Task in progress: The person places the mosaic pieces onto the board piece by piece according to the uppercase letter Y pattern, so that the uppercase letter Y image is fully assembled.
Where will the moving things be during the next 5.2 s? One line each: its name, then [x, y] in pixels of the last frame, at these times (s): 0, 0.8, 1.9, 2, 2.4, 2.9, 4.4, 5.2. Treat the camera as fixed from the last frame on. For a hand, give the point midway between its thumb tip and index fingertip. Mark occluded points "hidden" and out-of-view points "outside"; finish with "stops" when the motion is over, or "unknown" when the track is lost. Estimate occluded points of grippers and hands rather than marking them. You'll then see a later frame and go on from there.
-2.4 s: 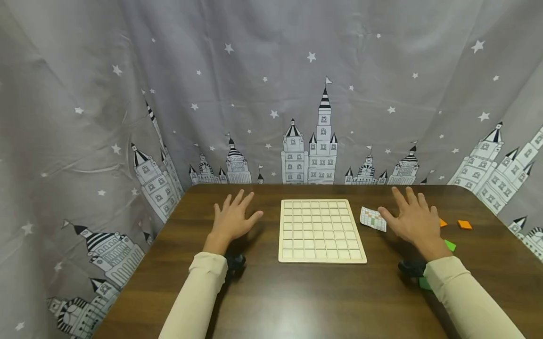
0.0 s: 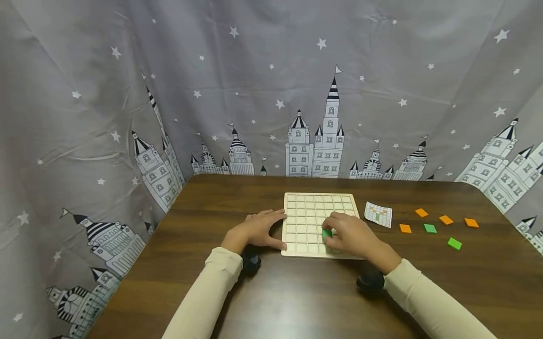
lime green square mosaic tile: [455, 244] [455, 244] [455, 244] [455, 244] [455, 244] [453, 242] [322, 227] [323, 228]
right hand: [315, 235] [313, 239] [380, 218] [406, 222] [451, 245] [443, 242] [312, 227] [313, 227]

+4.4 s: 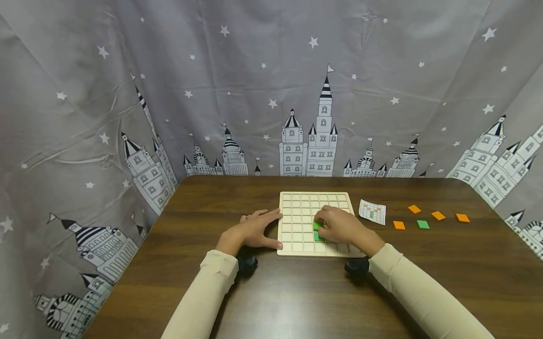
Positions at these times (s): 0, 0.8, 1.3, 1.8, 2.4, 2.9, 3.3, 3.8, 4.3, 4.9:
green square mosaic tile: [423, 224] [423, 224] [423, 224] [423, 224] [423, 224] [422, 224] [421, 225] [420, 225] [369, 208] [333, 212]
right hand: [307, 227] [308, 227] [308, 226] [308, 225] [357, 216] [408, 224] [409, 225] [406, 225] [359, 210] [320, 213]

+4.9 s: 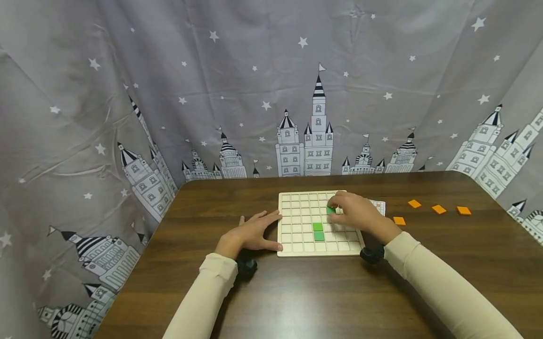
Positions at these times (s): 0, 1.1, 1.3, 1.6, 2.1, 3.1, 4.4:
green square mosaic tile: [331, 211] [316, 218] stops
orange square mosaic tile: [399, 220] [399, 220] [399, 220] [399, 221] [398, 221] [348, 203] [295, 203]
right hand: [318, 212] [306, 218] [310, 213] [344, 205] [389, 222] [338, 206] [285, 204]

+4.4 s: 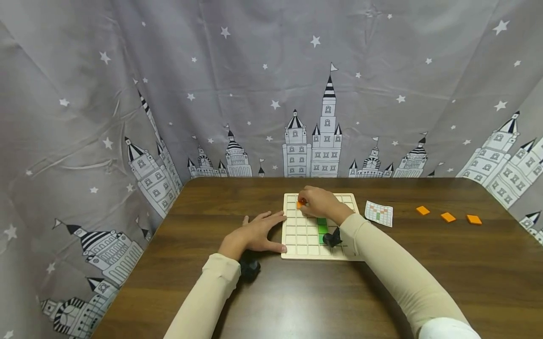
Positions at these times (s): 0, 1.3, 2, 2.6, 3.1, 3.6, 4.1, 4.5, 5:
orange square mosaic tile: [423, 210] hidden [421, 208] [385, 199] [315, 200] [309, 211] stops
right hand: [290, 205] [372, 200] [409, 208] [372, 200] [303, 204] [297, 212] [297, 213] [310, 204] [392, 194]

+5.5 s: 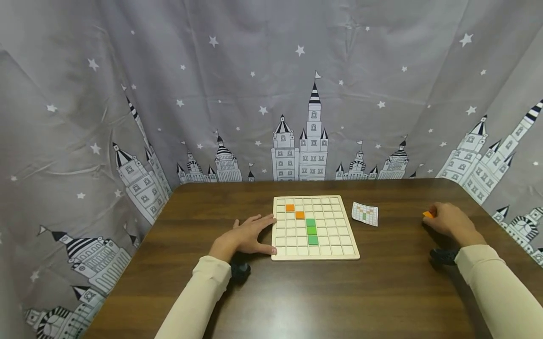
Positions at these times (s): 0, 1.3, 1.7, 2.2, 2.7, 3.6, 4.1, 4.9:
orange square mosaic tile: [428, 215] [345, 203] [322, 207] [320, 213] [314, 210] stops
orange square mosaic tile: [454, 219] [454, 219] [454, 219] [454, 219] [454, 219] [450, 223] [447, 225] [443, 224]
right hand: [418, 216] [332, 206] [310, 212] [308, 216] [299, 209] [394, 214] [437, 223] [434, 228]

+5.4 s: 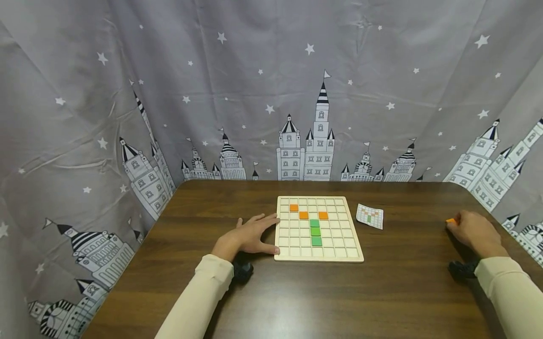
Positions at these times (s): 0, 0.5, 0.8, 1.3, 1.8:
orange square mosaic tile: [451, 222] [413, 210] [363, 201] [335, 205] [332, 207]
right hand: [444, 225] [399, 211] [352, 204] [322, 208] [319, 210]

